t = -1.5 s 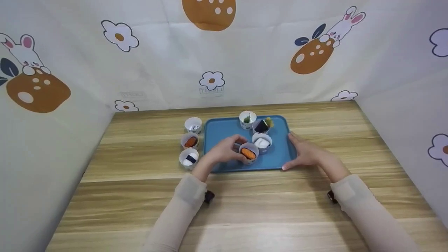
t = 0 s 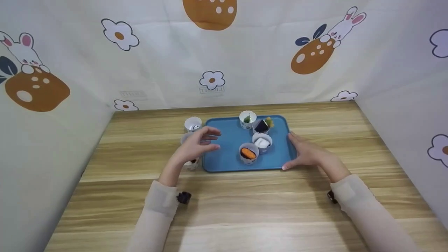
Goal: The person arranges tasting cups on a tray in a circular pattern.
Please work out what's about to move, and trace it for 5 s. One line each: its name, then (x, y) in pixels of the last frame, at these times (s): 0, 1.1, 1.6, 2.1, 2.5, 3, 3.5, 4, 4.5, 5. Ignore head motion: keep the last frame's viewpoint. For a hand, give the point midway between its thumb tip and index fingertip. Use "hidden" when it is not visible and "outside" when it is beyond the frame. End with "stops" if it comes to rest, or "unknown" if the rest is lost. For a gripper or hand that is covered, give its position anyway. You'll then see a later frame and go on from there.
left hand: (216, 141) (183, 146) (178, 150) (180, 155) (183, 159) (186, 161) (188, 161) (190, 162) (190, 160) (190, 158)

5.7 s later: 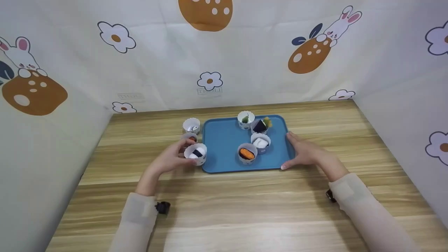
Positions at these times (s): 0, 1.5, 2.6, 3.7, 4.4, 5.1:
paper cup with white seaweed-banded sushi: (196, 154) (215, 149) (226, 152) stops
left hand: (194, 155) (213, 150) (224, 153) (224, 153) (220, 148) (211, 141)

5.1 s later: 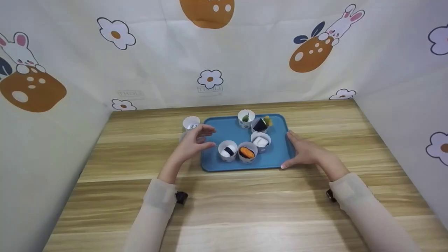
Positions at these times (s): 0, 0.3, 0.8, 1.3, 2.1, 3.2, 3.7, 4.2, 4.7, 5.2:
left hand: (211, 139) (206, 134) (194, 128) (188, 130) (187, 133) (187, 140) (186, 143) (186, 142) (188, 140) (193, 137)

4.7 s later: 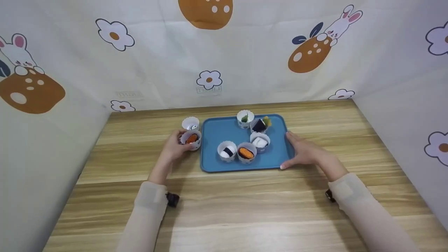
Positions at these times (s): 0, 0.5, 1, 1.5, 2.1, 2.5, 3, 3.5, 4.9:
paper cup with red roe sushi: (192, 140) (196, 137) (202, 135) (209, 133) (215, 134) (217, 136) stops
left hand: (187, 141) (192, 138) (198, 136) (206, 134) (212, 135) (215, 137) (215, 139) (214, 137) (191, 118)

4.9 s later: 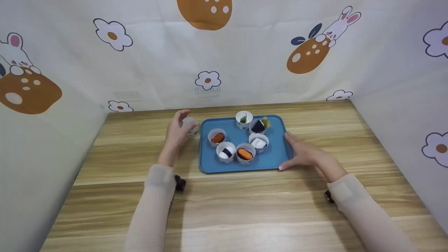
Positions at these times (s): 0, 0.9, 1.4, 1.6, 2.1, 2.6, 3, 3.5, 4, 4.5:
paper cup with pale speckled sushi: (190, 126) (187, 126) (188, 127) (189, 126) (193, 123) (198, 120) (204, 117) (214, 118) (226, 125) (227, 125)
left hand: (190, 119) (183, 125) (185, 128) (185, 127) (189, 124) (196, 120) (202, 118) (211, 119) (223, 125) (223, 125)

